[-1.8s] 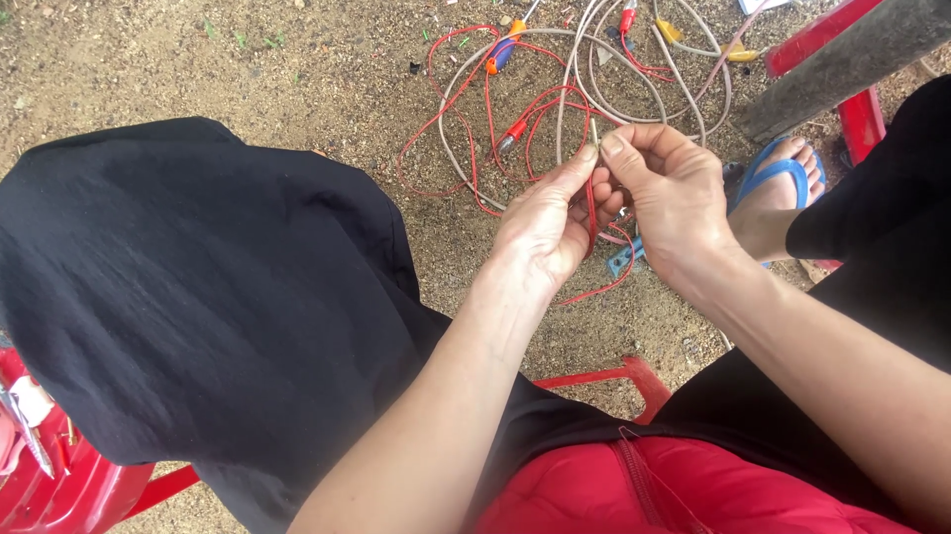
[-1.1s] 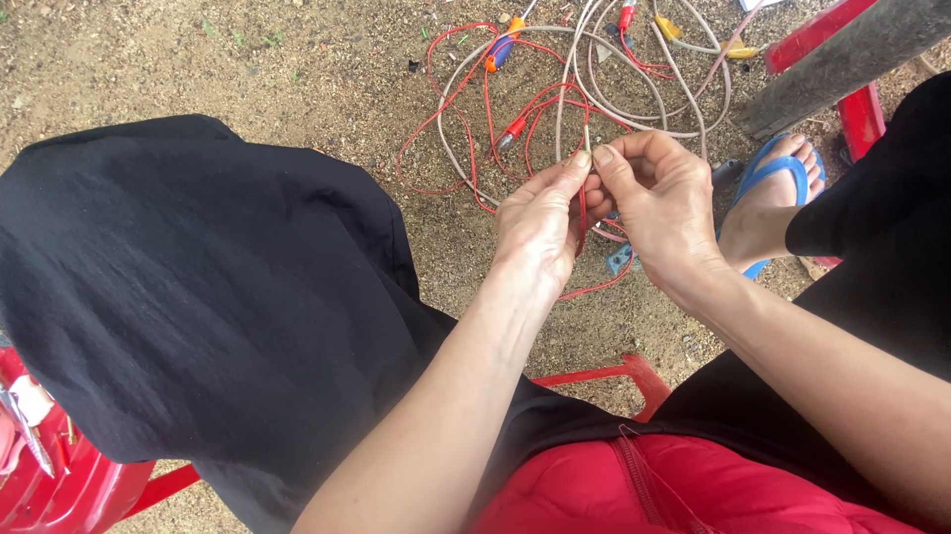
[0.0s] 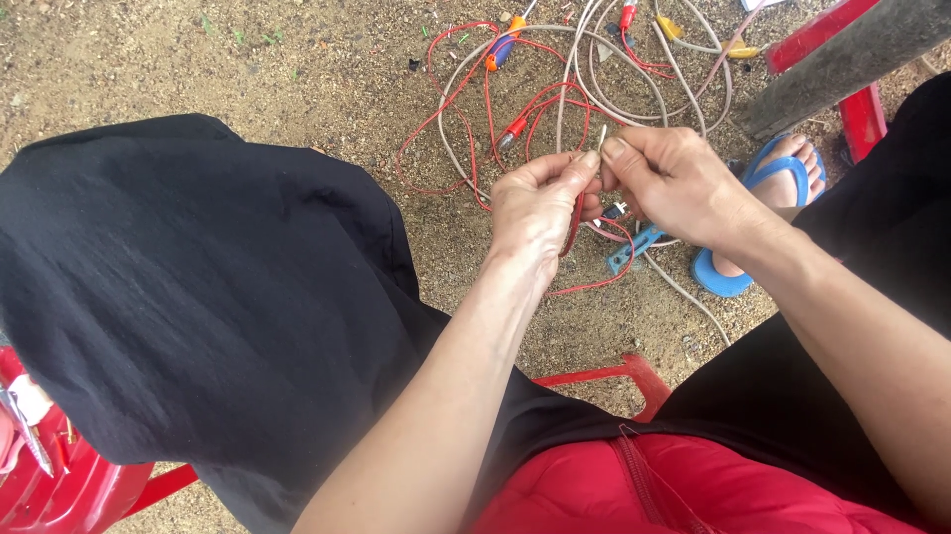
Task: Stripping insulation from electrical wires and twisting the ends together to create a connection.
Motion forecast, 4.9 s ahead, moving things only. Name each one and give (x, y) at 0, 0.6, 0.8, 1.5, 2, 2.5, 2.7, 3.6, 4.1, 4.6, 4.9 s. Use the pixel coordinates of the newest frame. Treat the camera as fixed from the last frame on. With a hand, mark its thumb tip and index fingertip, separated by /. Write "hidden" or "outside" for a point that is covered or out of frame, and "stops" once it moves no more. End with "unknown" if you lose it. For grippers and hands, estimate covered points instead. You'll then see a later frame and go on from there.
right hand: (606, 137)/(607, 191) (603, 145)/(602, 188) (617, 138)/(607, 169) (620, 140)/(612, 129) (620, 118)/(610, 119) (627, 120)/(615, 121) (627, 120)/(614, 122) (626, 120)/(615, 123) (610, 144)/(610, 131) (602, 138)/(608, 131) (598, 134)/(605, 130)

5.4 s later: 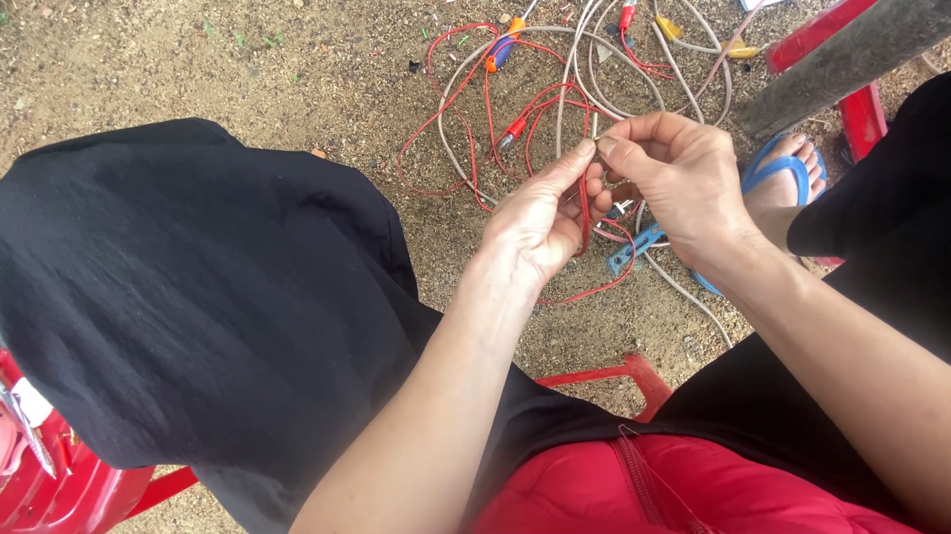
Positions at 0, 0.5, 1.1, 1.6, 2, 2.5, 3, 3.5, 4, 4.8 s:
short red wire with pale tip: (582, 185) (576, 178) (505, 203) (519, 180) (519, 174) (521, 171) (538, 159) (542, 200) (550, 194) (562, 198)
left hand: (592, 142)/(589, 156) (586, 137)/(585, 143) (507, 167)/(505, 176) (518, 181)/(520, 190) (516, 180)/(520, 186) (516, 178)/(523, 184) (536, 165)/(537, 170) (543, 160)/(542, 166) (552, 154)/(549, 162) (564, 159)/(561, 167)
right hand: (590, 142)/(600, 138) (605, 132)/(602, 126) (592, 184)/(592, 183) (549, 203)/(543, 197) (530, 210)/(532, 207) (535, 207)/(538, 211) (568, 167)/(552, 166) (602, 152)/(585, 150) (616, 128)/(606, 125) (621, 141)/(604, 132)

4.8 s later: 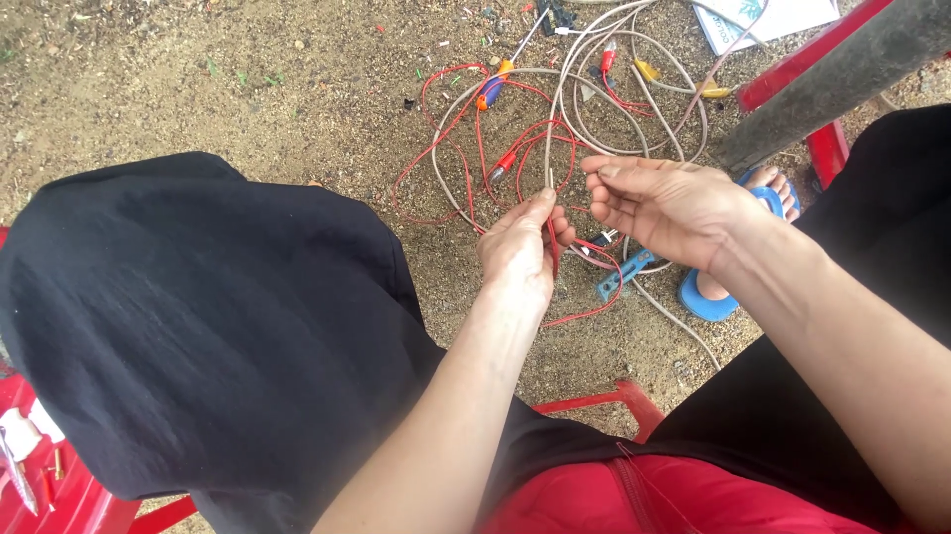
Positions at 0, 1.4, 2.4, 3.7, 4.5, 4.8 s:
short red wire with pale tip: (551, 225) (556, 230) (559, 227) (576, 215) stops
thin bare copper wire strand: (588, 172) (582, 181) (577, 196) (592, 196) (589, 179) (589, 180)
left hand: (552, 189)/(549, 197) (560, 190)/(556, 198) (562, 188)/(558, 197) (581, 179)/(579, 180) (578, 174)/(578, 179) (576, 171)/(576, 175)

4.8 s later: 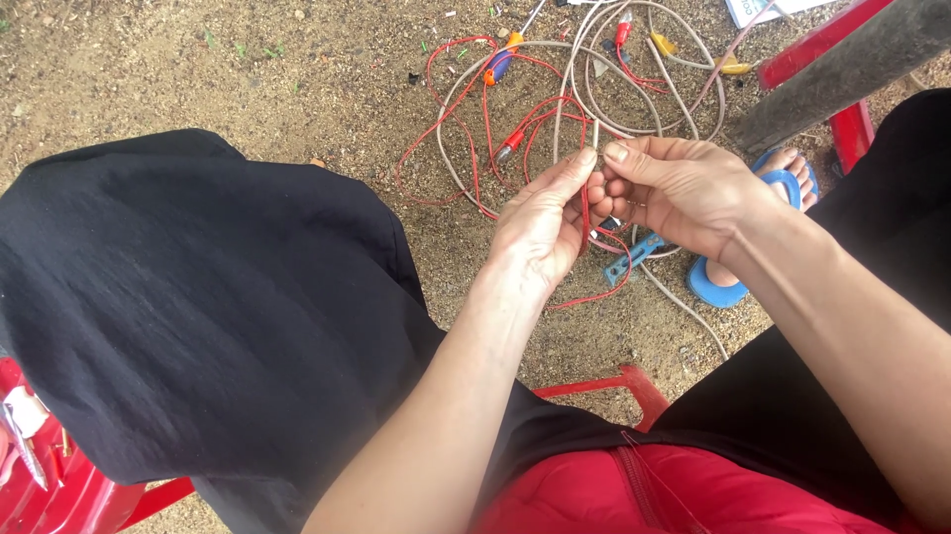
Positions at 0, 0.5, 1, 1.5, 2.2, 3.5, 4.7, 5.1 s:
short red wire with pale tip: (585, 193) (584, 193) (579, 196) (573, 206) (585, 166) (588, 227) (580, 208) (581, 207)
left hand: (589, 150)/(588, 155) (589, 151)/(588, 154) (591, 153)/(584, 149) (585, 159)/(574, 154) (585, 170)/(574, 165) (605, 182)/(597, 181) (591, 172)/(585, 176) (590, 168)/(583, 172)
right hand: (606, 151)/(601, 158) (605, 147)/(599, 156) (603, 147)/(599, 159) (593, 157)/(588, 176) (589, 164)/(587, 187) (613, 131)/(604, 206) (603, 171)/(607, 155) (602, 161)/(606, 166)

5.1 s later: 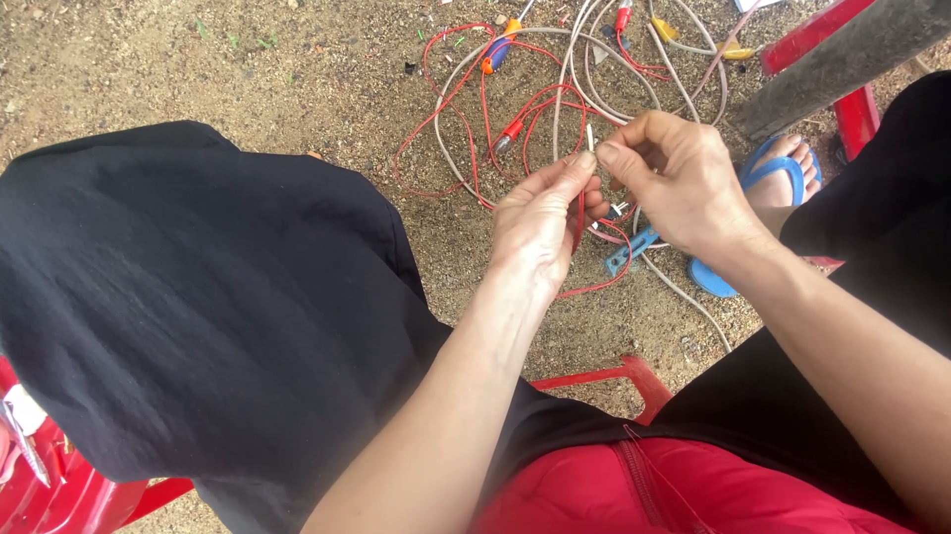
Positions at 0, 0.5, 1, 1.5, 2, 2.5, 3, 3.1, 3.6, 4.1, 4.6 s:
short red wire with pale tip: (582, 196) (591, 210) (584, 202) (580, 201) (578, 202) (602, 149) (584, 206) (585, 202) (582, 196) (596, 164) (568, 197)
thin bare copper wire strand: (599, 160) (601, 162) (602, 164) (600, 166) (599, 166) (605, 165) (612, 164) (612, 167) (621, 202) (618, 210) (604, 188)
right hand: (604, 149)/(608, 154) (623, 129)/(609, 187) (606, 159)/(608, 153) (610, 161)/(604, 151) (596, 155)/(593, 164) (611, 143)/(600, 187) (595, 141)/(598, 159) (597, 141)/(601, 155) (595, 142)/(600, 153) (603, 147)/(606, 159) (595, 151)/(596, 161)

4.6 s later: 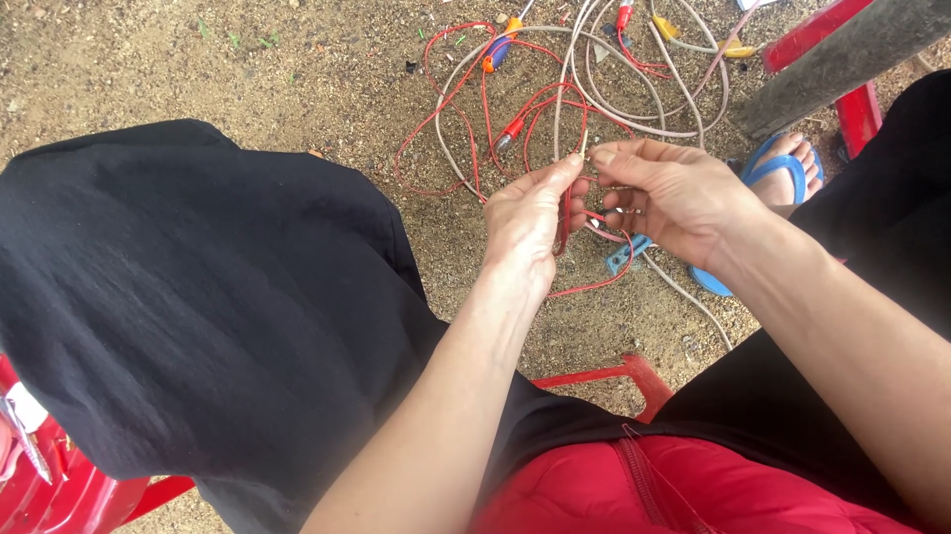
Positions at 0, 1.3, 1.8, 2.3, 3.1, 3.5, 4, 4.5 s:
short red wire with pale tip: (568, 196) (594, 159) (602, 166) (573, 206) (596, 168) (581, 167) (572, 220) (590, 179)
left hand: (584, 156)/(577, 170) (593, 169)/(586, 173) (602, 173)/(595, 173) (582, 166)/(575, 171) (592, 178)/(584, 171) (579, 177)/(576, 174) (586, 180)/(580, 182) (591, 185)/(585, 183)
right hand: (594, 150)/(596, 159) (611, 163)/(600, 177) (615, 156)/(596, 185) (596, 169)/(590, 170) (603, 181)/(592, 194) (596, 169)/(589, 181) (602, 165)/(587, 191) (603, 173)/(588, 194)

